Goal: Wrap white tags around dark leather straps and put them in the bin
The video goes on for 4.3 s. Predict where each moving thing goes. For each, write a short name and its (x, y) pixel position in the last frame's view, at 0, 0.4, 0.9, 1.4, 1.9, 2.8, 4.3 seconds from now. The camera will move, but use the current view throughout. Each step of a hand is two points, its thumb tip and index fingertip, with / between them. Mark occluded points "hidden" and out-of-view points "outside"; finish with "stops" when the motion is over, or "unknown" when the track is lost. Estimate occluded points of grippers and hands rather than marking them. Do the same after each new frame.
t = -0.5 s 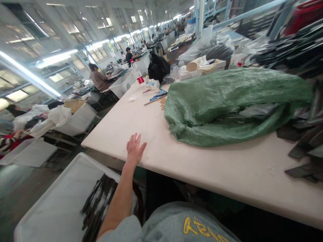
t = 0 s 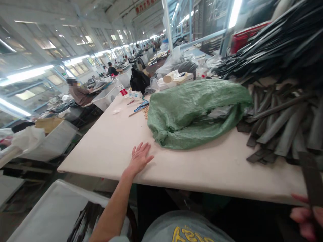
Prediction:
dark leather strap: hidden hidden (310, 211) (284, 207) (234, 184) (248, 200) (217, 175)
white translucent tag sleeve: hidden hidden hidden hidden (235, 163) (208, 145) (214, 166)
left hand: (152, 155)/(149, 145) (150, 132)/(148, 139) (208, 123)/(204, 118) (189, 129)/(187, 135) (207, 167)/(210, 172) (210, 147)/(215, 148) (209, 158)/(212, 159)

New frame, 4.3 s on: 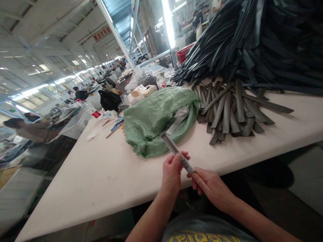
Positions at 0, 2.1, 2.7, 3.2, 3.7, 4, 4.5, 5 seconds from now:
bunch of dark leather straps: hidden (220, 110) (231, 98) (299, 8) (239, 102) (266, 150) (259, 172) (240, 171)
white translucent tag sleeve: hidden (175, 124) (175, 124) (175, 124) (175, 124) (175, 124) (174, 123) (141, 108)
right hand: (191, 173)/(192, 184) (216, 98)/(224, 98) (224, 87)/(227, 88) (273, 9)/(274, 7) (223, 106)/(218, 112) (250, 149)/(247, 164) (245, 173)/(245, 192) (228, 172)/(227, 190)

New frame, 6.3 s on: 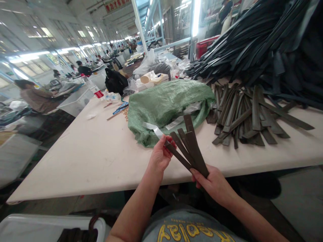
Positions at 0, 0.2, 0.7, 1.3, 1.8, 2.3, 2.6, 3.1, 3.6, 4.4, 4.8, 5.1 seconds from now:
bunch of dark leather straps: (198, 165) (193, 160) (196, 157) (194, 156) (184, 159) (176, 160) (172, 159) hidden hidden (238, 170) (231, 170) (222, 169)
white translucent tag sleeve: (155, 130) (158, 130) (164, 133) (172, 146) (172, 160) (157, 160) (153, 163) hidden hidden hidden hidden hidden
dark leather strap: (183, 160) (179, 157) (180, 152) (176, 150) (172, 157) (157, 154) (155, 155) outside hidden hidden hidden hidden
white translucent tag sleeve: hidden hidden hidden hidden hidden hidden hidden hidden hidden hidden (137, 113) (162, 133)
left hand: (165, 135)/(168, 139) (167, 136)/(171, 139) (173, 141)/(177, 143) (167, 140)/(171, 141) (170, 144)/(172, 147) (150, 144)/(155, 144) (150, 151)/(158, 152) outside (60, 193)/(60, 190) (171, 130)/(169, 127) (139, 123)/(141, 122) (162, 142)/(164, 141)
right hand: (191, 168)/(194, 177) (188, 165)/(189, 177) (186, 161)/(188, 172) (185, 161)/(187, 172) (176, 163)/(179, 173) (167, 166)/(169, 173) (163, 166)/(166, 171) unknown

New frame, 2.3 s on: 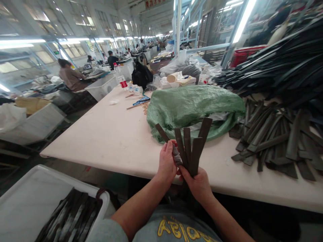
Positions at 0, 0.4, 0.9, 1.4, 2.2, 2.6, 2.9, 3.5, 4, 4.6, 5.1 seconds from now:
bunch of dark leather straps: (191, 163) (188, 161) hidden hidden (261, 195) (252, 192) (242, 188) (229, 187) (226, 186) (229, 189) (223, 182)
dark leather strap: (174, 152) (172, 152) (28, 195) hidden hidden hidden hidden hidden hidden hidden hidden
white translucent tag sleeve: hidden hidden hidden hidden hidden (162, 108) (181, 134) (191, 138) (190, 137) (190, 136) (195, 140)
left hand: (171, 140)/(173, 142) (170, 147)/(175, 150) (37, 184)/(43, 183) (83, 159)/(82, 157) (189, 133)/(188, 130) (161, 119)/(163, 118) (179, 142)/(181, 142) (191, 142)/(191, 145) (193, 144)/(192, 148) (192, 145)/(189, 148) (201, 153)/(198, 156)

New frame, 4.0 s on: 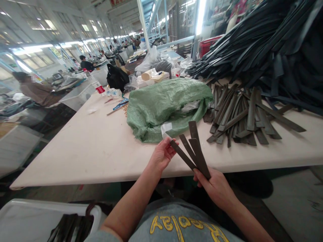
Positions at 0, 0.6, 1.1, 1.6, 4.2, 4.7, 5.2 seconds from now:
bunch of dark leather straps: (202, 167) (204, 169) (199, 164) (198, 157) (209, 144) (217, 146) (218, 147)
left hand: (169, 137)/(170, 140) (169, 138)/(168, 141) (176, 143)/(176, 146) (183, 150)/(184, 153) (65, 178)/(62, 176) (180, 121)/(181, 119) (179, 121)/(180, 121)
right hand: (195, 170)/(196, 178) (197, 170)/(198, 178) (191, 166)/(193, 176) (188, 160)/(188, 172) (205, 138)/(204, 143) (207, 143)/(203, 145) (208, 144)/(202, 147)

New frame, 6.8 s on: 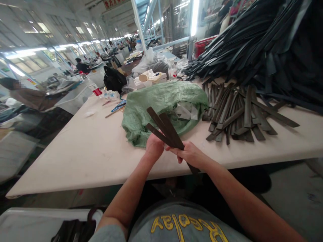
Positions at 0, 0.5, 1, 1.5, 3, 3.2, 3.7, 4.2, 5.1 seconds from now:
bunch of dark leather straps: (174, 139) (175, 140) (179, 140) (193, 137) (200, 158) (204, 158) (202, 158) stops
white translucent tag sleeve: (170, 141) (171, 151) (174, 151) (174, 140) (163, 128) (162, 129) (164, 130) (164, 130) (168, 131)
left hand: (165, 138)/(170, 135) (177, 157)/(177, 159) (179, 162)/(179, 162) (181, 153)/(181, 155) (168, 132)/(172, 132) (167, 133)/(172, 133) (168, 133)/(173, 135) (169, 134)/(173, 135) (176, 138)/(180, 140)
right hand: (169, 149)/(167, 152) (170, 148)/(168, 149) (176, 149)/(172, 149) (186, 145)/(182, 146) (196, 165)/(199, 174) (197, 165)/(200, 174) (196, 165)/(199, 174) (195, 165)/(198, 174) (193, 161)/(194, 171)

